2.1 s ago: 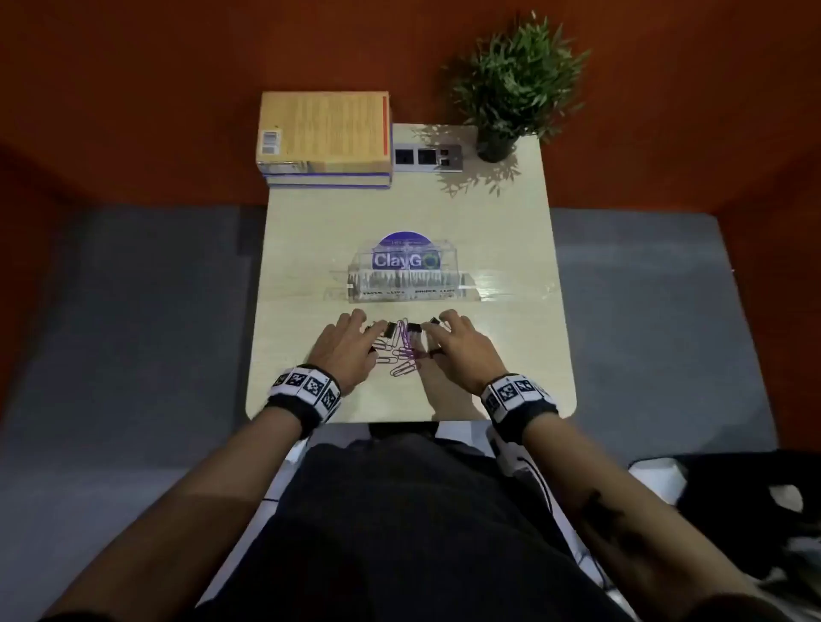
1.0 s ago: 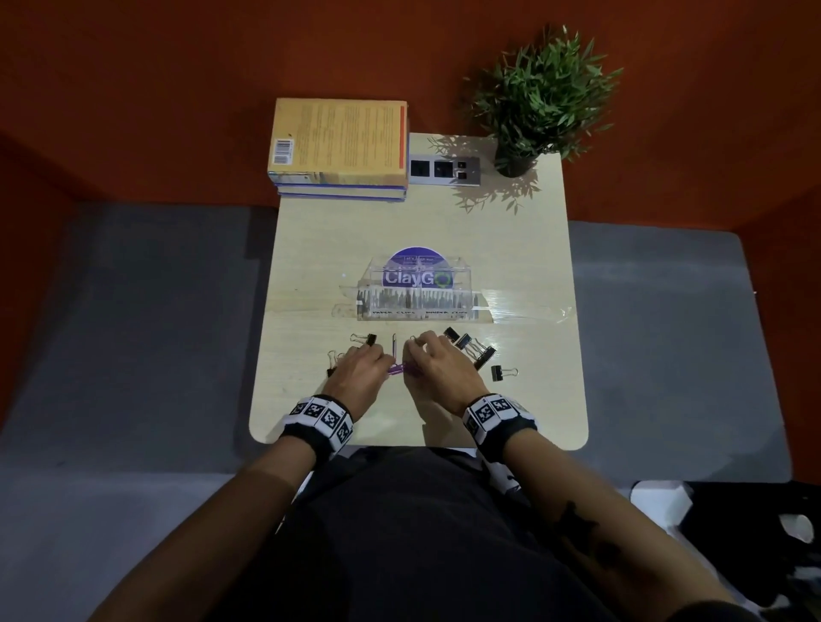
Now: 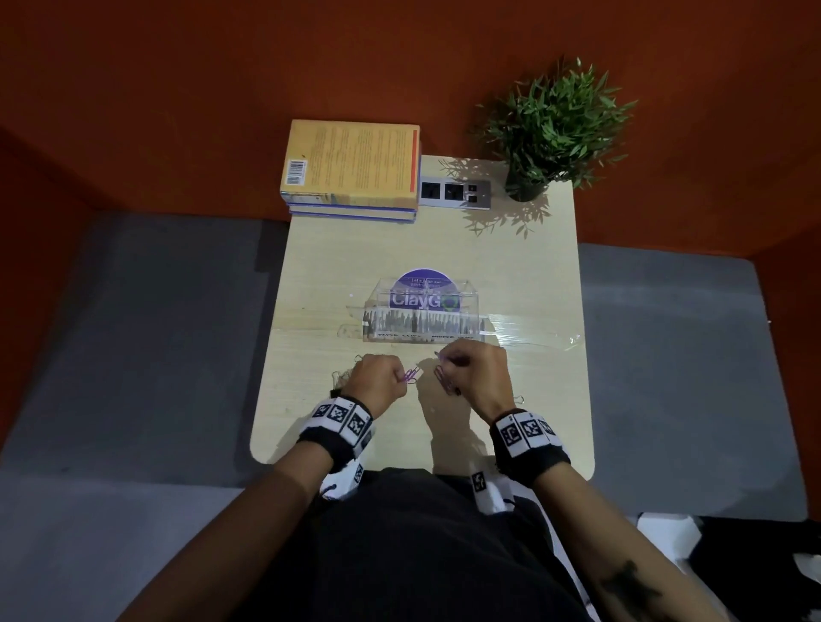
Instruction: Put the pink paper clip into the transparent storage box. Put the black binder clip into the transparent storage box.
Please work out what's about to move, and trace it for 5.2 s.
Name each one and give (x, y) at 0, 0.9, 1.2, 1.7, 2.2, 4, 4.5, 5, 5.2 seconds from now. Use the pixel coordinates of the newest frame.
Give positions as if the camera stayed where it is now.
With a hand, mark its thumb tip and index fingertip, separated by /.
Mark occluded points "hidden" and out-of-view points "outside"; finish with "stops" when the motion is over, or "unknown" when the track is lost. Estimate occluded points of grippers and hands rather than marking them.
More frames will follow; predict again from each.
bunch of pink paper clips: (409, 375) (403, 334) (402, 319) stops
black binder clip: (457, 357) (457, 357) (457, 357) (457, 357) (457, 357) (457, 357) (457, 357) (457, 357) (439, 356)
black binder clip: hidden hidden hidden hidden hidden (455, 379) (455, 379) (455, 379) (435, 372)
black binder clip: (374, 361) (374, 361) (374, 361) (374, 361) (374, 361) (374, 361) (374, 361) (386, 363) (407, 367)
black binder clip: hidden hidden hidden (356, 375) (356, 375) (356, 375) (356, 375) (379, 374) hidden
black binder clip: (336, 393) (336, 393) (336, 393) (336, 393) hidden hidden hidden (372, 390) (397, 387)
left hand: (401, 385)/(402, 386) (403, 315)/(406, 312) (383, 401)/(386, 383) (395, 383)/(393, 384) (388, 318)/(387, 321) unknown
right hand: (446, 364)/(442, 365) (452, 384)/(455, 388) (444, 382)/(445, 387) (435, 392)/(438, 393) (439, 375)/(444, 380) unknown

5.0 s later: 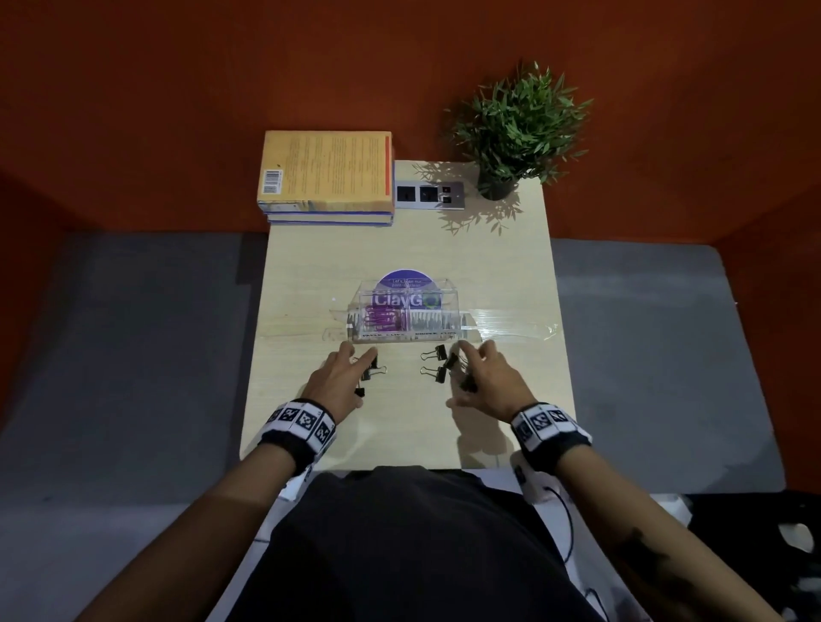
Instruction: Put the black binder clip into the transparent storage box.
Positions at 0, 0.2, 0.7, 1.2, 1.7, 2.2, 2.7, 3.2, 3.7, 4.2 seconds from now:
black binder clip: (440, 351) (423, 352) hidden hidden hidden hidden hidden hidden hidden hidden
black binder clip: (440, 375) (421, 369) hidden hidden hidden hidden hidden hidden hidden hidden
black binder clip: (372, 363) (393, 365) hidden hidden hidden hidden hidden hidden hidden hidden
black binder clip: (359, 391) (384, 386) hidden hidden hidden hidden hidden hidden hidden hidden
black binder clip: hidden hidden (433, 354) (433, 354) (433, 354) (433, 354) (455, 356) (477, 358) (438, 311) hidden
left hand: (358, 401)/(372, 352) (376, 393)/(392, 355) (372, 387)/(368, 359) (364, 385)/(374, 382) (423, 314)/(427, 309) (388, 365)/(381, 348) (391, 384)/(402, 349) (375, 372)/(386, 369) (395, 361)/(400, 355) (420, 343)/(426, 336)
right hand: (453, 407)/(459, 356) (434, 390)/(429, 348) (459, 376)/(464, 361) (479, 368)/(477, 363) (449, 314)/(452, 305) (463, 373)/(462, 372) (430, 372)/(435, 365) (466, 375)/(475, 371) (447, 318)/(451, 311) (432, 388)/(424, 371)

